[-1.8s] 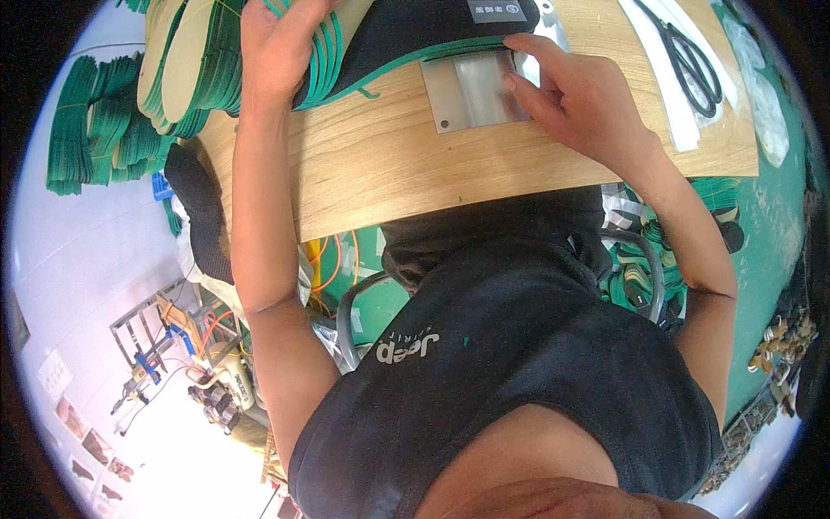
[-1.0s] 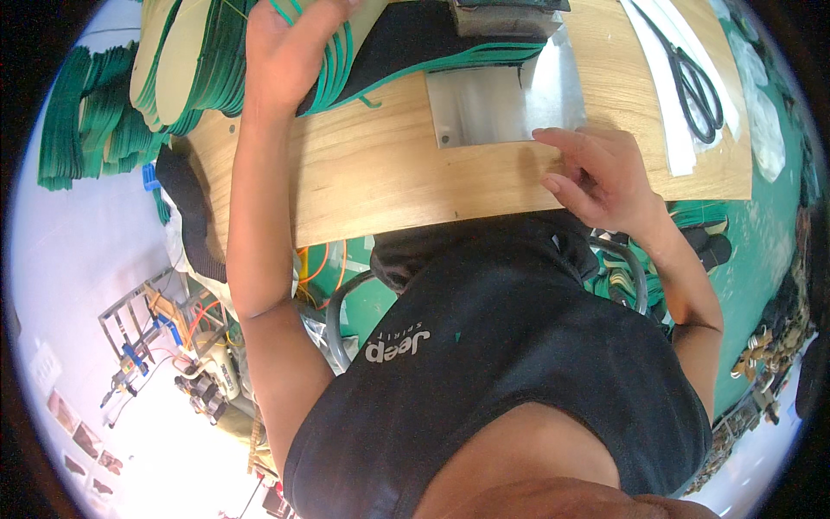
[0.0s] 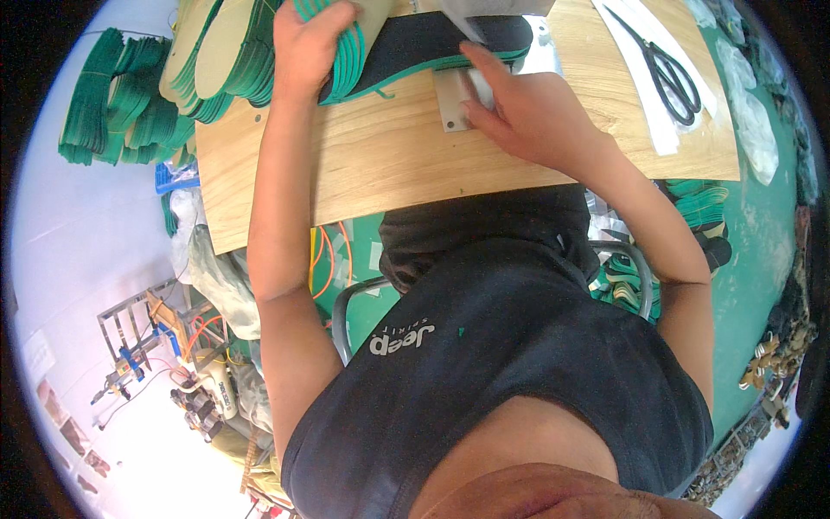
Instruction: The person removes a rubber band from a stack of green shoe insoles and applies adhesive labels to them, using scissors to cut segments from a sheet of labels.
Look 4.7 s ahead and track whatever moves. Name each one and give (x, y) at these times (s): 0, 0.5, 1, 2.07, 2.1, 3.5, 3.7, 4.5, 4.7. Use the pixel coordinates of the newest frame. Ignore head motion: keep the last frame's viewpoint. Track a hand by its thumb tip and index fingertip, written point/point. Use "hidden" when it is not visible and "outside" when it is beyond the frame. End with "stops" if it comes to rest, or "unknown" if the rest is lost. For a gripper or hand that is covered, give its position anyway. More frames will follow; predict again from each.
stack of black and green insoles: (386, 49) (431, 30) (482, 33) stops
long clear label strip: hidden hidden hidden (657, 146) (653, 145) (518, 156) (522, 167) (526, 140) (552, 144)
black scissors: (661, 69) (661, 69) (661, 69) (661, 69) (661, 69) (661, 69) (661, 69) (679, 101) (720, 160)
left hand: (342, 18)/(344, 7) (429, 42)/outside (289, 34)/outside (625, 52)/(638, 54) (623, 48)/(630, 47) (466, 84)/(485, 63) (410, 50)/(417, 6) (518, 99)/(527, 95) (542, 112)/(541, 102)
right hand: (473, 109)/(468, 58) (607, 19)/(605, 17) outside (664, 132)/(660, 130) (664, 124)/(661, 126) (549, 228)/(571, 211) (557, 285)/(586, 279) (684, 111)/(693, 113) (681, 155)/(681, 147)

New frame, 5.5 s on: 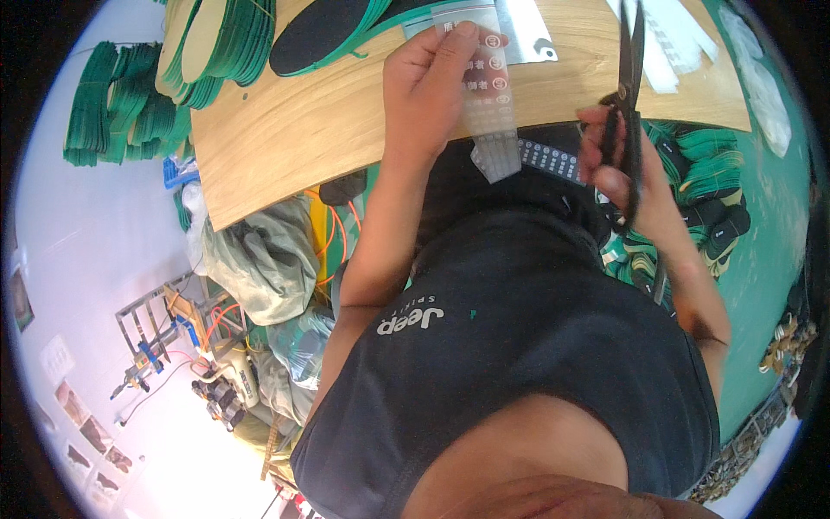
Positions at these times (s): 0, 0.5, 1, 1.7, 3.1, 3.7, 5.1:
stack of black and green insoles: (363, 16) (363, 16) (363, 16) (363, 16) (363, 16) (363, 16) (388, 15)
long clear label strip: (490, 110) (514, 108) (526, 113) (531, 127) (568, 126) (503, 104) (491, 71)
black scissors: (628, 110) (620, 111) (617, 111) (624, 131) (684, 32) (676, 21) (676, 21)
left hand: (470, 31)/(491, 35) (518, 49)/(529, 52) (537, 61)/(546, 70) (547, 74)/(553, 84) (559, 72)/(585, 84) (485, 61)/(488, 47) (371, 14)/outside
right hand: (580, 172)/(582, 115) (645, 197)/(619, 145) (644, 194)/(616, 148) (633, 215)/(626, 157) (690, 28)/(695, 24) (518, 111)/(514, 96) (498, 13)/(502, 31)

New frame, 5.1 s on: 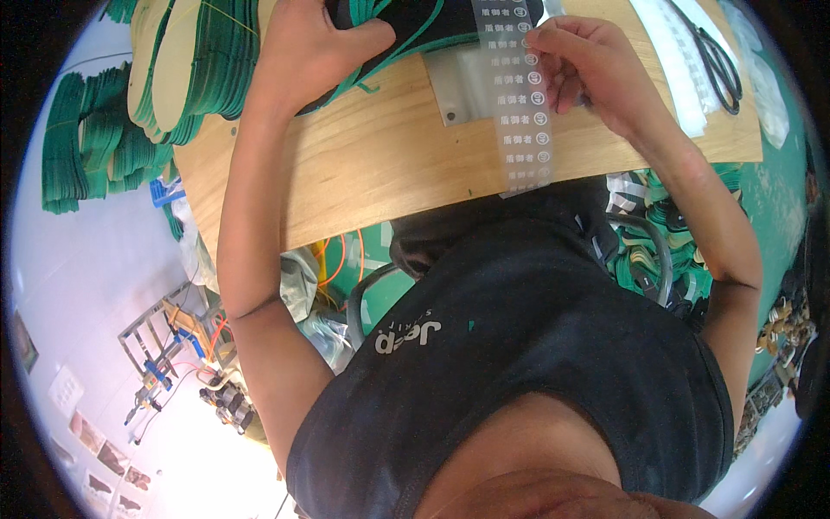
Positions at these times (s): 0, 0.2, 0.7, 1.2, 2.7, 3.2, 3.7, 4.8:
stack of black and green insoles: (399, 26) (409, 15) (406, 14) (405, 7) (403, 7) (414, 9) (419, 14) (372, 33)
left hand: (385, 31)/outside (425, 50)/outside (406, 44)/outside (419, 40)/outside (403, 31)/outside (422, 48)/outside (447, 56)/outside (319, 18)/outside
right hand: (533, 36)/(535, 56) (532, 37)/(532, 58) (519, 30)/(524, 53) (515, 32)/(520, 55) (524, 31)/(532, 57) (523, 30)/(531, 57) (510, 31)/(521, 59) (530, 28)/(541, 58)

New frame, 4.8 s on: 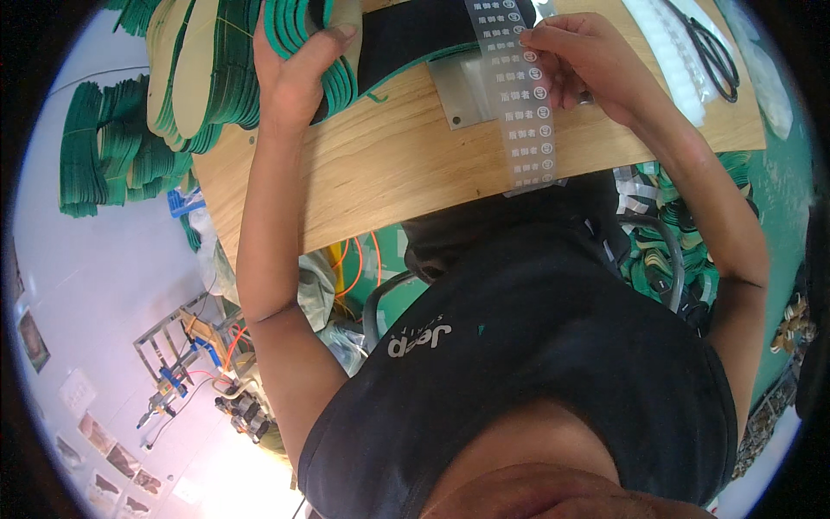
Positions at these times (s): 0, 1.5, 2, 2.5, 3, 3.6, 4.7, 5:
stack of black and green insoles: (376, 45) (399, 37) (384, 45) (388, 44) (429, 31) (390, 41) (369, 52) (398, 30)
left hand: (325, 33)/outside (410, 13)/(402, 9) (356, 20)/(359, 11) (374, 14)/outside (446, 54)/outside (365, 24)/(353, 9) (329, 27)/(307, 7) (408, 34)/outside
right hand: (524, 32)/(538, 60) (523, 29)/(533, 56) (526, 33)/(535, 59) (533, 37)/(540, 62) (534, 31)/(535, 61) (539, 49)/(543, 74) (522, 34)/(532, 63) (522, 35)/(532, 65)

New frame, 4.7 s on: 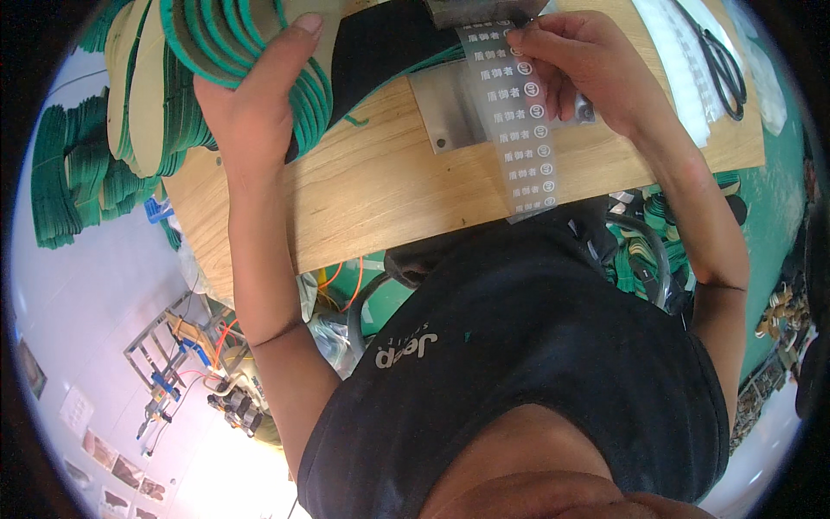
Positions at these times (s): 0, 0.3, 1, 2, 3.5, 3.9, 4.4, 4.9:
stack of black and green insoles: (340, 58) (374, 32) (336, 59) (355, 59) (324, 64) (351, 50) (374, 34) (309, 70)
long clear label strip: (517, 117) (515, 118) (537, 114) (525, 119) (517, 117) (520, 116) (529, 113) (504, 114)
left hand: (293, 33)/(268, 10) (386, 37)/outside (292, 30)/(284, 21) (328, 24)/outside (285, 41)/(270, 27) (336, 44)/(305, 22) (385, 69)/outside (257, 46)/(240, 33)
right hand: (519, 35)/(528, 69) (519, 37)/(528, 71) (531, 53)/(542, 76) (514, 38)/(531, 64) (516, 36)/(523, 65) (520, 38)/(524, 68) (546, 42)/(551, 69) (514, 38)/(518, 69)

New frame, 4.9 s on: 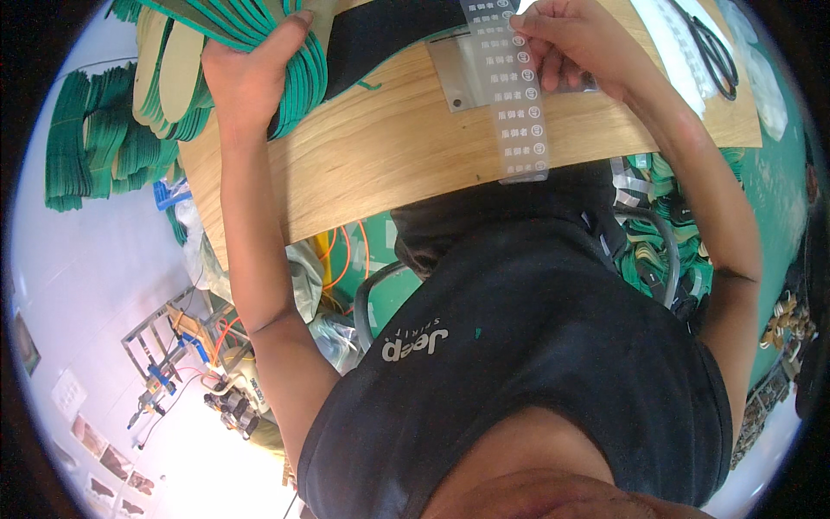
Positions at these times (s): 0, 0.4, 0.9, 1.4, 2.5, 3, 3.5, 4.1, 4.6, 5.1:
stack of black and green insoles: (335, 45) (343, 42) (347, 39) (354, 40) (358, 35) (367, 29) (343, 59) (326, 146) (441, 89) hidden
long clear label strip: (514, 88) (512, 90) (510, 90) (512, 90) (511, 92) (573, 85) (652, 41) stops
left hand: (290, 19)/(274, 8) (302, 22)/(286, 11) (313, 22)/(297, 15) (320, 24)/(297, 16) (328, 24)/(308, 18) (358, 41)/(335, 33) (315, 72)/(297, 10) (324, 193)/(268, 128) (138, 143)/(121, 130) (158, 50)/(145, 51)
right hand: (520, 23)/(525, 51) (520, 18)/(525, 49) (519, 19)/(525, 48) (520, 22)/(528, 51) (519, 28)/(530, 55) (586, 7)/(586, 28) unknown

